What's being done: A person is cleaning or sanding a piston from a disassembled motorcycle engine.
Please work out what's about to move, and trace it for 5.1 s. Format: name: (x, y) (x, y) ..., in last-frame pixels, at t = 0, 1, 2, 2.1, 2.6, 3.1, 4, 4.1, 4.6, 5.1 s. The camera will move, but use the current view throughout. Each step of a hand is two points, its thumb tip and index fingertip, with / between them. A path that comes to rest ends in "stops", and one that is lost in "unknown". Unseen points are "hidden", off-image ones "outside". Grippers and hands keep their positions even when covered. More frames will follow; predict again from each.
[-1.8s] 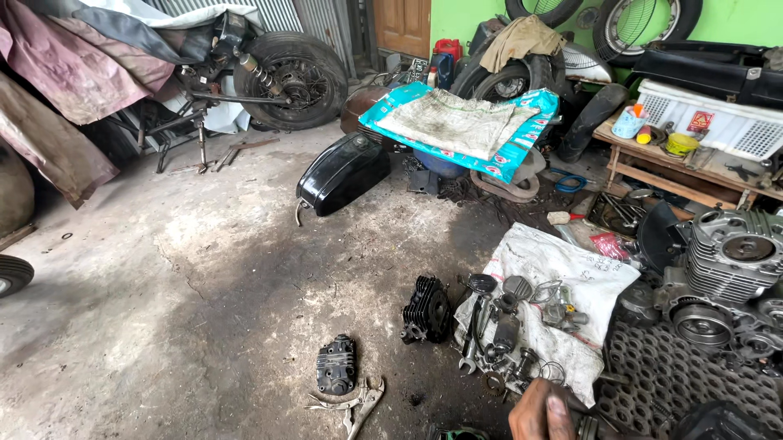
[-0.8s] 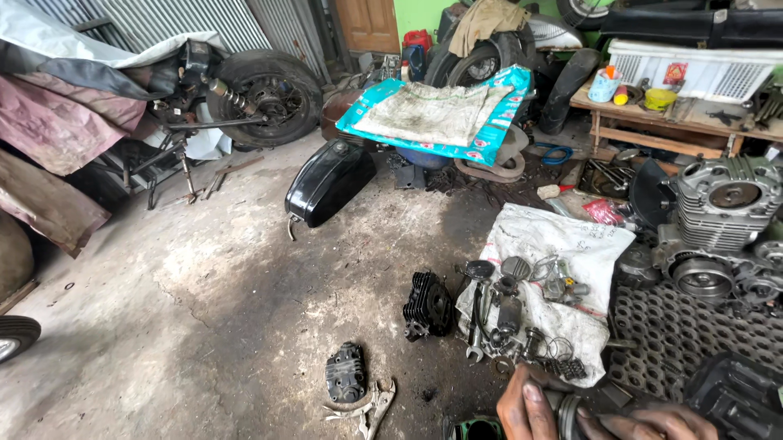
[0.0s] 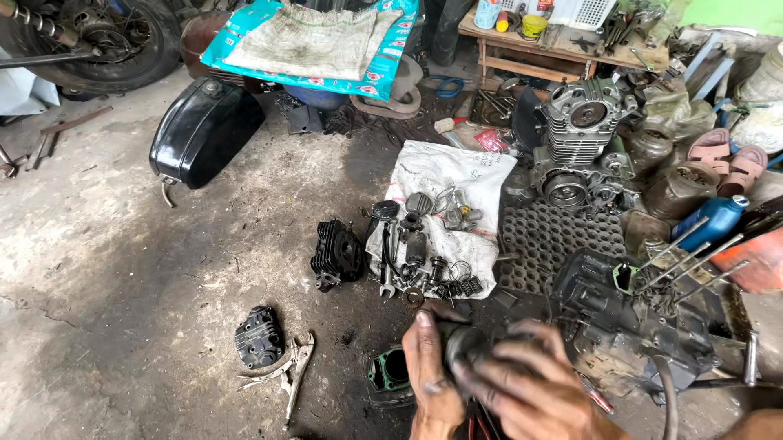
grey metal piston: (458, 347) (449, 350) (438, 339) (441, 340) (444, 340) (454, 349) (440, 339) (450, 342) stops
grey sandpaper piece: (480, 345) (463, 336) (450, 343) (451, 335) (465, 324) (471, 327) (461, 358) (452, 323) stops
left hand: (418, 322)/(465, 325) (426, 328)/(429, 312) (415, 323)/(447, 315) (414, 321)/(443, 317) (418, 320)/(435, 311) (428, 323)/(445, 317) (424, 319)/(437, 305) (427, 318)/(447, 313) (435, 319)/(452, 317) (428, 320)/(449, 314)
right hand: (476, 390)/(464, 366) (470, 367)/(451, 339) (451, 379)/(430, 354) (456, 376)/(434, 350) (462, 377)/(442, 348) (465, 379)/(445, 349) (465, 384)/(436, 356) (467, 363)/(443, 341) (461, 368)/(436, 342) (470, 358)/(445, 338)

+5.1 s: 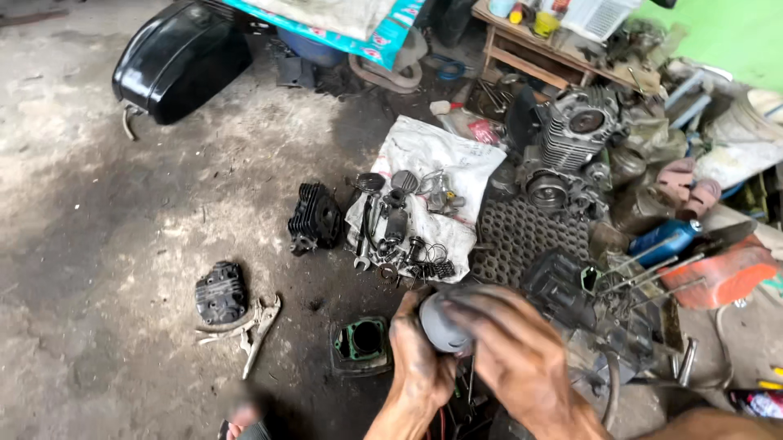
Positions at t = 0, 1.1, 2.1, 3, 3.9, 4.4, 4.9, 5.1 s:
grey metal piston: (444, 323) (445, 322) (439, 319) (445, 321) (438, 331) (447, 340) (437, 329) (445, 332)
grey sandpaper piece: (462, 299) (480, 337) (477, 331) (463, 336) (465, 319) (470, 317) (476, 321) (481, 315)
right hand: (473, 334)/(452, 312) (481, 369)/(454, 339) (487, 349)/(456, 331) (474, 358)/(451, 333) (474, 348)/(451, 328) (478, 349)/(458, 321) (490, 337)/(461, 320) (491, 339)/(466, 315)

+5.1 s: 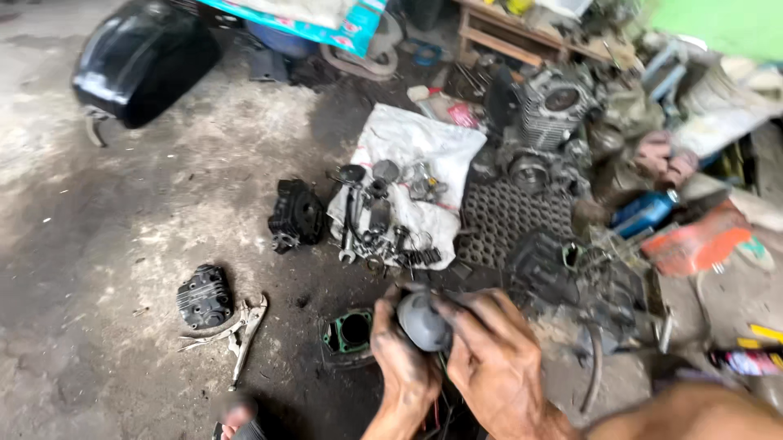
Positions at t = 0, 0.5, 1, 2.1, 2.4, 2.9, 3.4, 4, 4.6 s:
grey metal piston: (423, 320) (412, 315) (410, 321) (435, 320) (430, 311) (404, 288) (410, 283) (412, 303) (408, 311)
grey sandpaper piece: (451, 303) (439, 305) (446, 317) (473, 294) (470, 294) (504, 245) (517, 256) (500, 266) (471, 301)
left hand: (391, 297)/(414, 289) (384, 296)/(402, 281) (376, 294)/(400, 284) (411, 281)/(435, 291) (408, 278)/(432, 285) (379, 272)/(400, 260) (383, 268)/(393, 257) (379, 267)/(394, 271) (441, 298)/(381, 271)
right hand: (463, 326)/(436, 305) (449, 324)/(423, 299) (462, 339)/(430, 311) (466, 315)/(475, 252) (463, 309)/(463, 279) (492, 258)/(489, 239) (508, 265)/(513, 249) (500, 276)/(502, 256) (456, 308)/(462, 298)

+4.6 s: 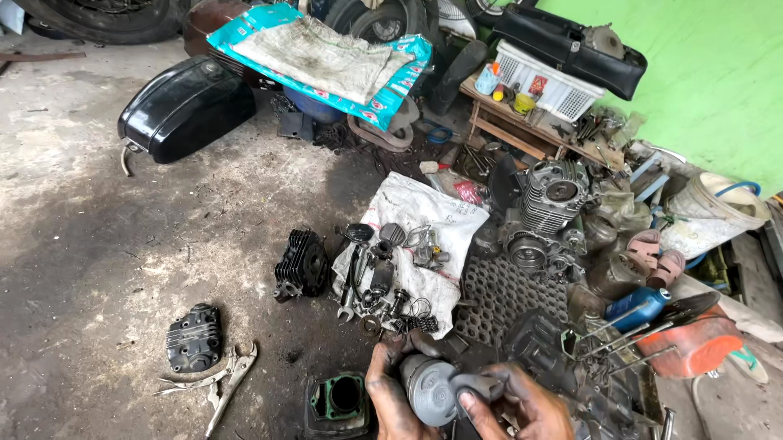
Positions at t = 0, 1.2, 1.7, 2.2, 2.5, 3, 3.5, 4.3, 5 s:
grey metal piston: (432, 389) (422, 370) (424, 378) (425, 388) (423, 378) (397, 369) (408, 390) (436, 368) (461, 349)
grey sandpaper piece: (480, 389) (467, 366) (453, 385) (447, 370) (471, 367) (638, 288) (662, 286) (467, 405) (499, 337)
left hand: (467, 380)/(408, 344) (391, 332)/(413, 343) (385, 362)/(425, 353) (399, 364)/(424, 358) (391, 348)/(407, 343) (383, 320)/(398, 333) (404, 328)/(428, 349) (401, 336)/(435, 342) (445, 332)/(455, 330)
right hand: (465, 393)/(471, 384) (448, 397)/(437, 377) (445, 439)/(432, 394) (441, 418)/(426, 379) (481, 378)/(463, 360) (614, 287)/(606, 285) (635, 307)/(643, 308) (464, 401)/(466, 392) (503, 344)/(506, 330)

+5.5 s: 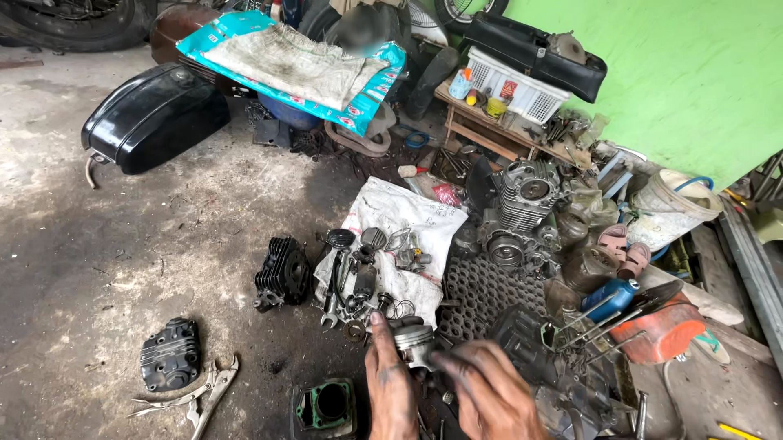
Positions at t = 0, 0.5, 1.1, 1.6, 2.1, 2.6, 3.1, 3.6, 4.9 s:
grey metal piston: (414, 342) (406, 334) (411, 338) (409, 333) (411, 336) (422, 345) (400, 352) (396, 350) (391, 352)
grey sandpaper piece: (443, 358) (457, 352) (437, 347) (429, 353) (431, 352) (442, 340) (411, 344) (421, 341) (426, 361)
left hand: (368, 321)/(381, 327) (365, 326)/(366, 321) (372, 322)/(409, 326) (371, 321)/(405, 331) (369, 319)/(377, 345) (384, 333)/(402, 326) (389, 372)/(390, 342) (361, 354)/(399, 329) (351, 357)/(392, 328)
right hand: (450, 375)/(436, 355) (467, 352)/(463, 346) (439, 395)/(423, 348) (431, 381)/(410, 348) (422, 370)/(416, 341) (437, 361)/(438, 342) (432, 389)/(409, 350) (421, 387)/(409, 346) (411, 377)/(412, 355)

